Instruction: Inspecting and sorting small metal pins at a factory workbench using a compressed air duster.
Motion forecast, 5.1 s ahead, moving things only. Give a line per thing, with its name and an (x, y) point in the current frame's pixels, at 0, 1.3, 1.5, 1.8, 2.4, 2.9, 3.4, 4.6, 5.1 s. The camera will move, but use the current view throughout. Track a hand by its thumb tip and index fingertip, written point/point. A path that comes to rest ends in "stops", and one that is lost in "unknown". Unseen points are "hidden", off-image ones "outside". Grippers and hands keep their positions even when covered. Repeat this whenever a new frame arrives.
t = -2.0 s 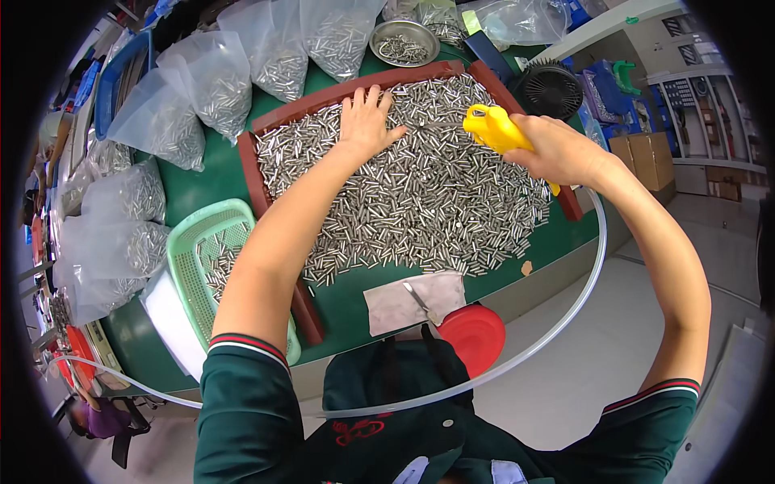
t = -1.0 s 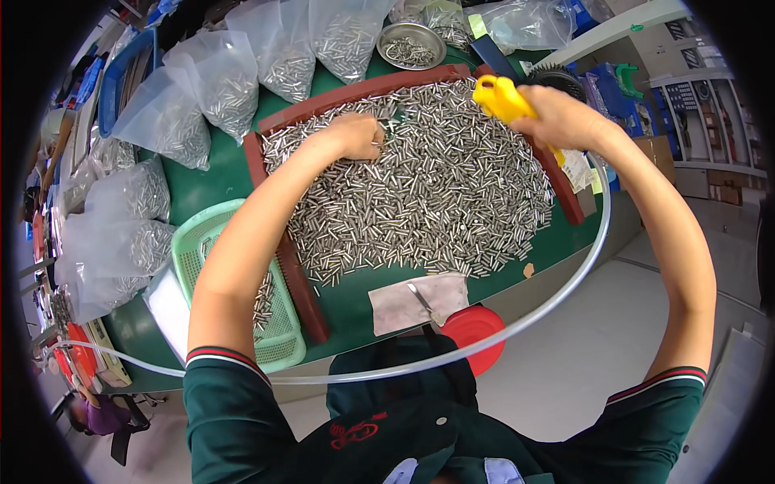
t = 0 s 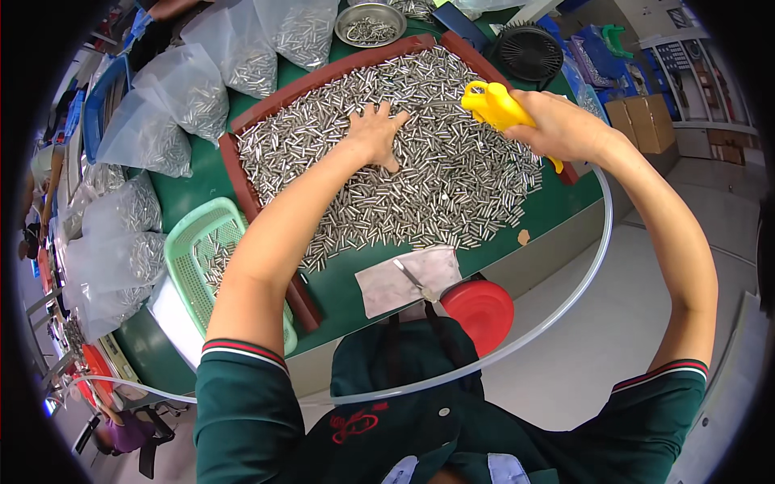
yellow air blow gun with hose: (498, 109) (526, 136) (528, 140) (528, 148) (559, 148) (554, 168) (561, 180) (539, 196) (541, 204)
left hand: (385, 170)/(402, 118) (367, 144)/(371, 132) (393, 177)/(412, 130) (402, 179)/(424, 131) (382, 166)/(400, 157) (410, 204)/(447, 160) (417, 177)/(431, 163) (428, 139)/(440, 136) (408, 231)/(433, 224)
right hand: (506, 138)/(513, 113) (536, 159)/(543, 140) (539, 162)/(546, 144) (536, 174)/(542, 157) (558, 185)/(568, 168) (561, 193)/(569, 176) (564, 208)/(571, 187) (537, 230)/(548, 211) (542, 233)/(552, 212)

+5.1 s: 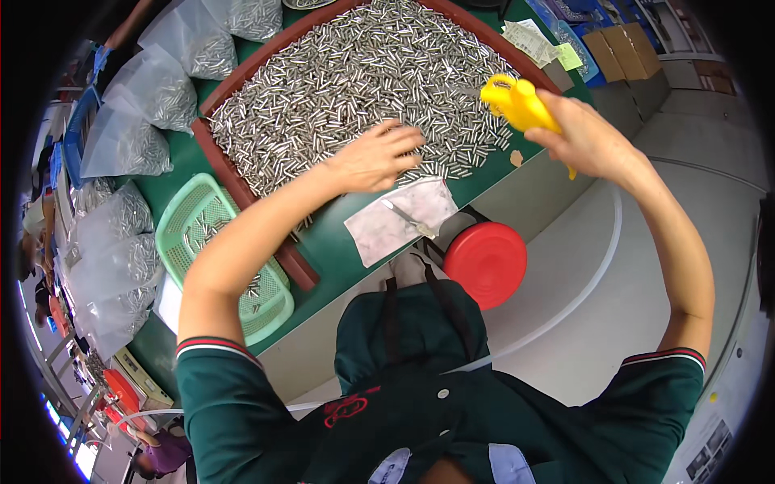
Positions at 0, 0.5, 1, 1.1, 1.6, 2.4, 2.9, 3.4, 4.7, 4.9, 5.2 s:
yellow air blow gun with hose: (519, 105) (567, 168) (588, 195) (580, 213) (573, 253) (537, 177) (512, 146) (475, 121) (457, 90) (459, 77) (455, 75)
left hand: (390, 169)/(414, 156) (434, 138)/(444, 127) (445, 182)/(457, 146) (456, 183)/(469, 138) (470, 147)/(484, 124) (382, 142)/(374, 86) (361, 158)/(351, 95) (360, 129)/(365, 71) (345, 149)/(328, 99) (354, 157)/(334, 95) (353, 134)/(343, 90)
right hand: (528, 134)/(535, 113) (570, 191)/(575, 173) (578, 227)/(582, 213) (577, 230)/(579, 218) (556, 272)/(559, 262) (525, 209)/(528, 184) (514, 179)/(518, 154) (486, 144)/(488, 117) (475, 101)/(466, 68) stops

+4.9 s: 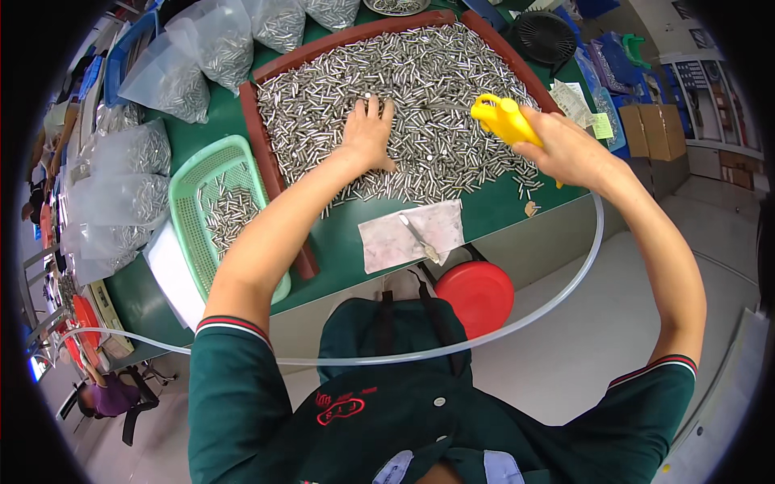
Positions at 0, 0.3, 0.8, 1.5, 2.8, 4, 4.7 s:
yellow air blow gun with hose: (506, 122) (502, 119) (492, 76) (504, 152) (501, 136) (539, 177) (506, 158)
left hand: (384, 166)/(384, 102) (388, 144)/(392, 100) (437, 120)/(427, 94) (367, 185)/(387, 130) (417, 82)/(413, 73) (392, 191)/(405, 163) (347, 116)/(351, 109)
right hand: (515, 144)/(519, 118) (509, 145)/(515, 119) (497, 106)/(503, 85) (520, 157)/(524, 132) (511, 153)/(518, 129) (534, 213)/(541, 191) (504, 186)/(508, 170)

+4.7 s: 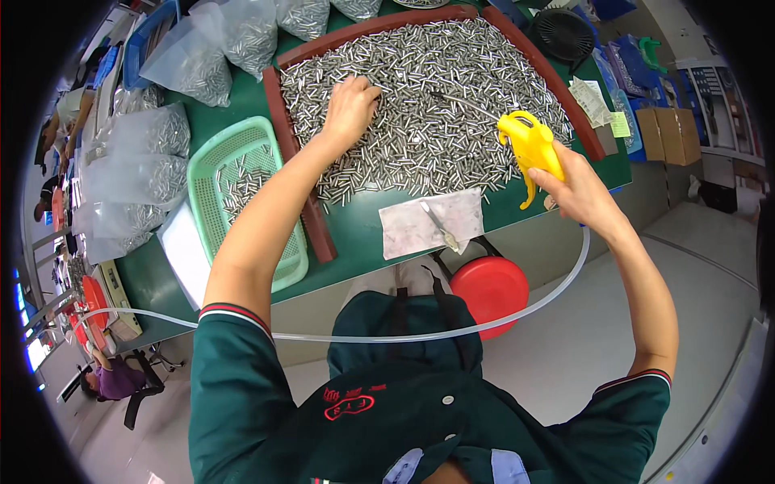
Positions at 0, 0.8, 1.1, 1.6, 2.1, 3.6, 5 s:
yellow air blow gun with hose: (532, 148) (535, 166) (536, 176) (543, 197) (545, 205) (544, 216) (526, 218)
pile of small metal pins: (421, 109) (431, 108) (425, 112) (427, 112) (454, 99) (440, 119) (434, 117)
left hand: (372, 103)/(376, 97) (358, 60)/(359, 63) (383, 127)/(384, 123) (383, 125)/(382, 119) (399, 24)/(396, 22) (400, 165)/(414, 151) (416, 145)/(419, 141)
right hand: (530, 175)/(533, 160) (528, 189)/(530, 175) (531, 199)/(533, 187) (536, 219)/(541, 210) (537, 225)/(543, 215) (536, 236)/(536, 224) (519, 240)/(524, 218)

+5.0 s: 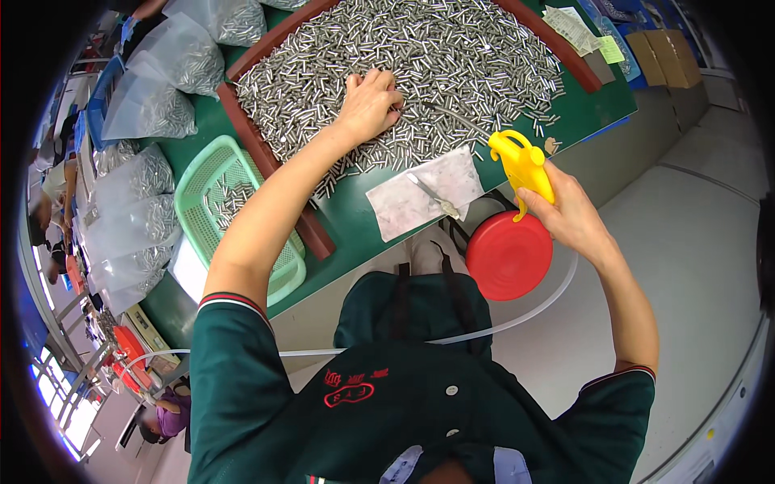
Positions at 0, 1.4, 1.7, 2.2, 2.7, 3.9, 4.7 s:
yellow air blow gun with hose: (523, 167) (531, 137) (527, 137) (524, 141) (566, 173) (577, 220) (580, 212)
pile of small metal pins: (394, 80) (389, 63) (389, 64) (384, 83) (396, 83) (397, 83) (403, 77)
left hand: (390, 114)/(392, 109) (322, 7)/(325, 4) (377, 121)/(383, 98) (417, 161)/(402, 104) (461, 156)/(436, 102) (464, 151)/(429, 100) (469, 153)/(438, 100)
right hand: (520, 194)/(521, 167) (531, 169)/(530, 140) (533, 166)/(538, 143) (535, 167)/(536, 140) (562, 205)/(565, 174) (570, 246)/(576, 220) (567, 241)/(573, 216)

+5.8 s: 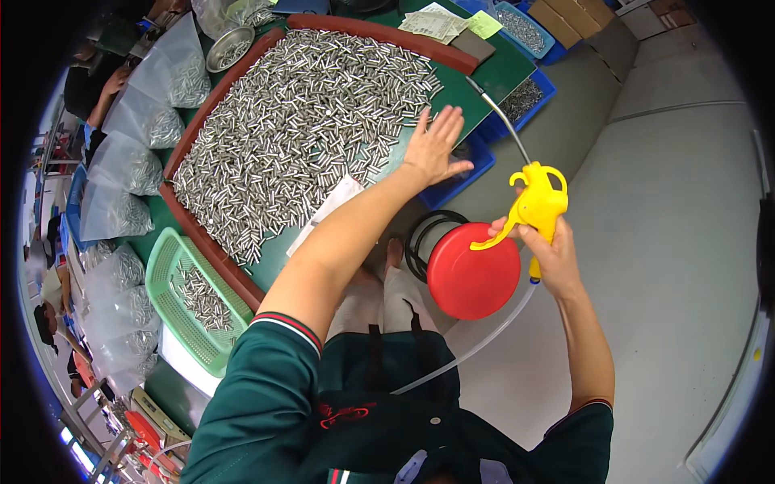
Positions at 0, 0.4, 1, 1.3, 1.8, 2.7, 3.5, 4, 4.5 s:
yellow air blow gun with hose: (539, 204) (516, 203) (516, 201) (512, 200) (512, 205) (489, 170) (420, 121) (388, 72) (351, 81)
left hand: (470, 168)/(460, 118) (464, 158)/(461, 118) (465, 156)/(456, 115) (465, 157)/(457, 115) (464, 157)/(457, 118) (411, 138)/(410, 105) (341, 127)/(326, 98) (312, 118)/(320, 103) (275, 163)/(274, 150)
right hand: (519, 227)/(512, 206) (505, 223)/(503, 216) (507, 218)/(512, 207) (501, 221)/(507, 211) (511, 216)/(515, 209) (490, 192)/(494, 175) (423, 140)/(432, 122) (391, 104)/(401, 87) (356, 106)/(362, 87)

